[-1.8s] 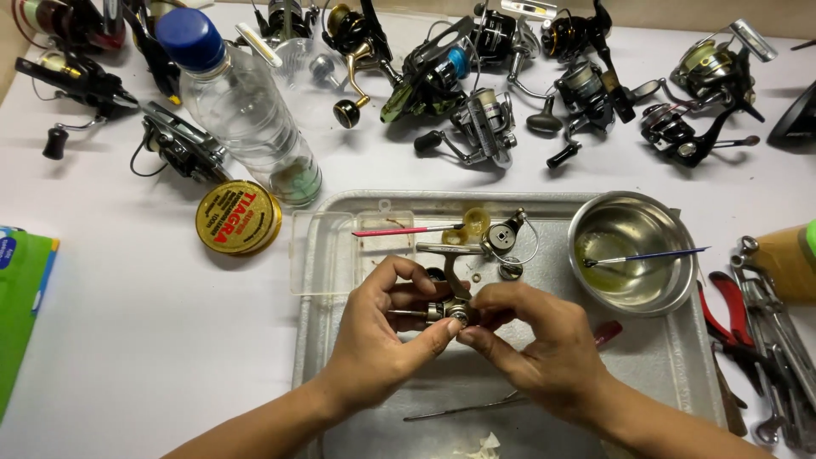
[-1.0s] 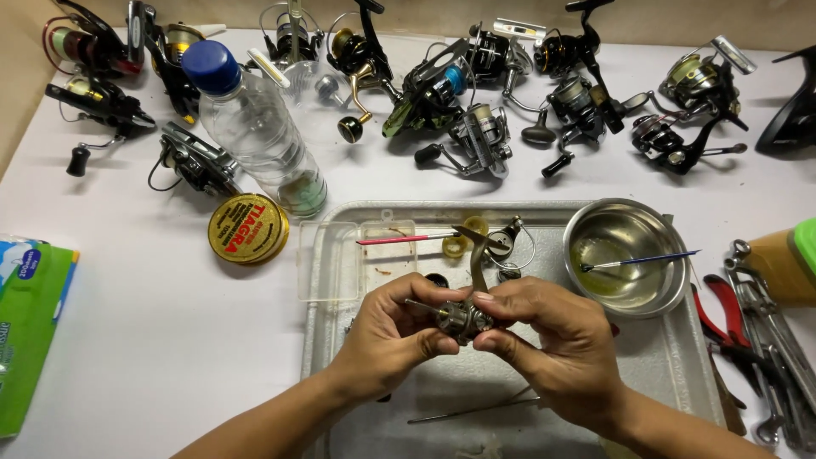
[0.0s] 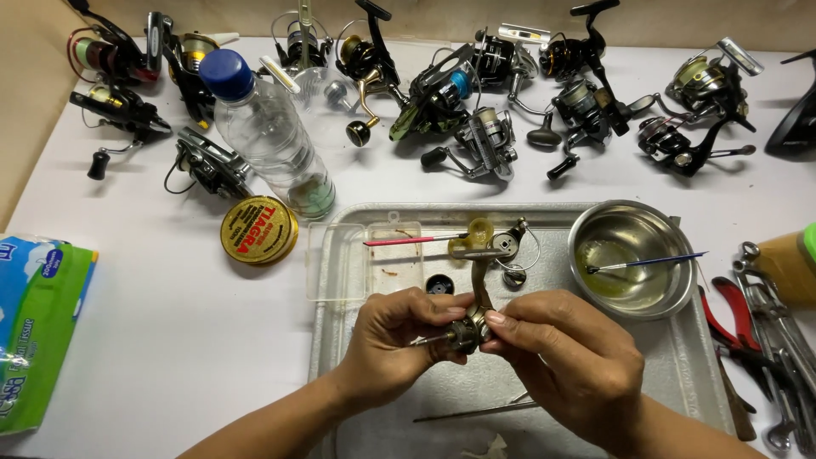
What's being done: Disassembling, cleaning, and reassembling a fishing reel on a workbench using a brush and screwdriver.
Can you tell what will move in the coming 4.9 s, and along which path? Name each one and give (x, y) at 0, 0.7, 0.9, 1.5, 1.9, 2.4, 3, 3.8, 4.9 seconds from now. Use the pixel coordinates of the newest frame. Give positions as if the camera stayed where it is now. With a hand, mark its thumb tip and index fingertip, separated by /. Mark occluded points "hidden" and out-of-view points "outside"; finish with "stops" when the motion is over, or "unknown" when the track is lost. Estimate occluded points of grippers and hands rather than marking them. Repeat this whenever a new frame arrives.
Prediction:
bronze fishing reel body: (471, 328) (471, 327) (472, 329) (473, 312) (470, 314) (466, 313) (467, 306) (467, 304) (465, 312)
left hand: (461, 351)/(452, 327) (465, 358)/(443, 333) (468, 358)/(441, 339) (452, 324)/(445, 302) (452, 318)/(463, 291) (446, 308)/(461, 289) (449, 310)/(454, 295) (454, 323)/(444, 297) (461, 318)/(470, 292)
right hand: (485, 341)/(494, 325) (489, 342)/(494, 319) (491, 342)/(493, 319) (485, 330)/(491, 301) (482, 325)/(486, 302) (481, 321)/(482, 307) (471, 323)/(473, 307) (477, 340)/(488, 308) (485, 322)/(481, 297)

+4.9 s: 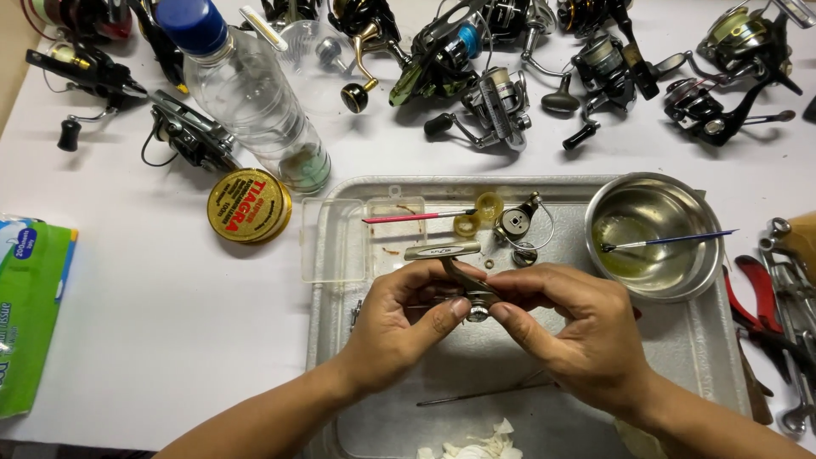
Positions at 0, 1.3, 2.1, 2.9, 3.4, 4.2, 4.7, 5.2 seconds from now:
bronze fishing reel body: (473, 298) (467, 294) (458, 305) (474, 301) (472, 295) (469, 313) (475, 295) (484, 300)
left hand: (468, 305)/(479, 277) (461, 288)/(470, 264) (457, 292)/(467, 275) (458, 308)/(452, 284) (482, 323)/(478, 280) (483, 334)/(474, 308) (477, 310)/(475, 285) (477, 307)/(481, 285)
right hand: (495, 310)/(491, 282) (489, 299)/(484, 285) (483, 310)/(479, 296) (491, 315)/(473, 269) (493, 320)/(486, 275) (495, 326)/(486, 292) (493, 309)/(481, 282) (480, 326)/(490, 282)

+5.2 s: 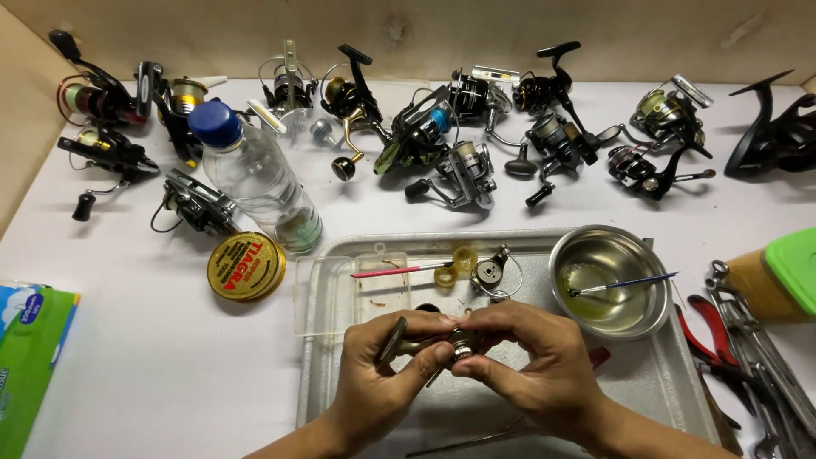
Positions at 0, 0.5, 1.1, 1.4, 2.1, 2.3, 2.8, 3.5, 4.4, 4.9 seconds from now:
bronze fishing reel body: (456, 342) (471, 344) (458, 370) (457, 361) (464, 369) (463, 363) (457, 350) (452, 346) (452, 341) (446, 345)
left hand: (450, 348)/(453, 328) (402, 316)/(453, 327) (450, 361)/(461, 339) (441, 343)/(453, 343) (450, 375)/(463, 345) (450, 379)/(471, 329) (449, 366)/(459, 326) (446, 363)/(449, 325) (445, 354)/(447, 317) (445, 343)/(443, 323)
right hand: (454, 367)/(461, 325) (478, 366)/(476, 320) (469, 387)/(466, 343) (468, 376)/(464, 332) (467, 386)/(469, 341) (475, 373)/(471, 335) (466, 360)/(471, 347) (461, 360)/(465, 342) (461, 351)/(461, 329) (462, 351)/(453, 333)

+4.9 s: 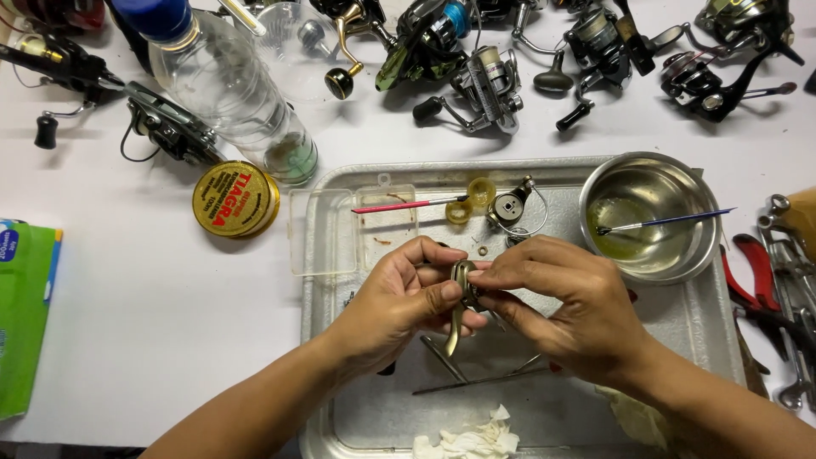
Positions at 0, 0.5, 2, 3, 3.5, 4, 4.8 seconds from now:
bronze fishing reel body: (463, 291) (461, 291) (413, 242) (415, 246) (457, 294) (461, 299) (467, 305)
tiny screw: hidden hidden (438, 304) (436, 305) (494, 286) (477, 298) (481, 303)
left hand: (461, 289)/(459, 266) (463, 296)/(461, 270) (407, 243)/(408, 215) (414, 244)/(407, 216) (461, 298)/(457, 272) (468, 306)/(461, 280) (476, 316)/(469, 290)
right hand: (481, 298)/(472, 279) (467, 306)/(470, 291) (497, 285)/(496, 275) (441, 314)/(460, 332) (501, 286)/(503, 289) (489, 296)/(486, 294) (495, 304)/(487, 296)

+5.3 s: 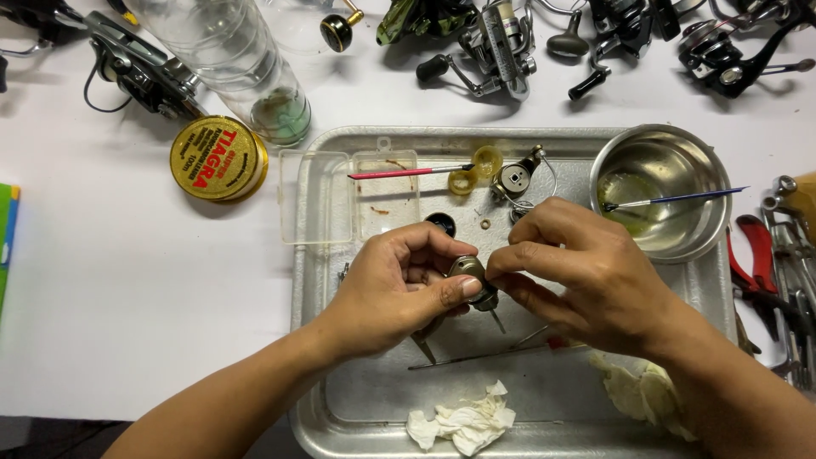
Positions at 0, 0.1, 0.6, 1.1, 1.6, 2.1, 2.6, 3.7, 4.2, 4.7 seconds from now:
bronze fishing reel body: (468, 280) (469, 282) (468, 280) (467, 283) (467, 280) (466, 284) (452, 267) (454, 277) stops
short screwdriver with dark red handle: (538, 333) (538, 333) (538, 333) (538, 333) (538, 333) (538, 333) (617, 307) (588, 311) stops
left hand: (478, 288)/(472, 264) (478, 288)/(472, 264) (473, 282)/(463, 261) (478, 288)/(465, 265) (476, 284)/(461, 263) (472, 281)/(456, 262) (458, 261)/(436, 247) (464, 274)/(439, 257) stops
right hand: (498, 276)/(491, 270) (497, 276)/(492, 270) (491, 276)/(493, 265) (495, 279)/(488, 267) (495, 273)/(493, 265) (512, 263)/(506, 235) (615, 298)/(610, 282) (642, 297)/(618, 287) (632, 304)/(615, 280) (568, 345)/(570, 326)

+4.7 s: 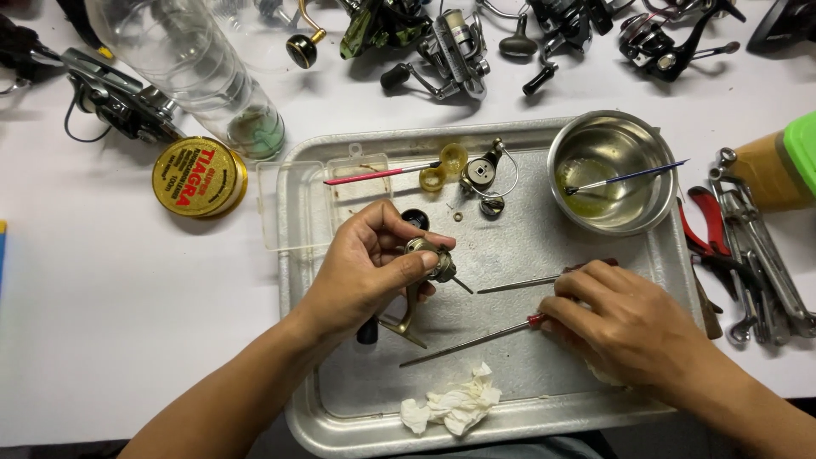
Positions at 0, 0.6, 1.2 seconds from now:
long screwdriver with clear and red handle: (495, 335) (661, 315) (640, 290)
right hand: (543, 320)/(544, 302) (713, 331)/(710, 288) (673, 305)/(656, 264)

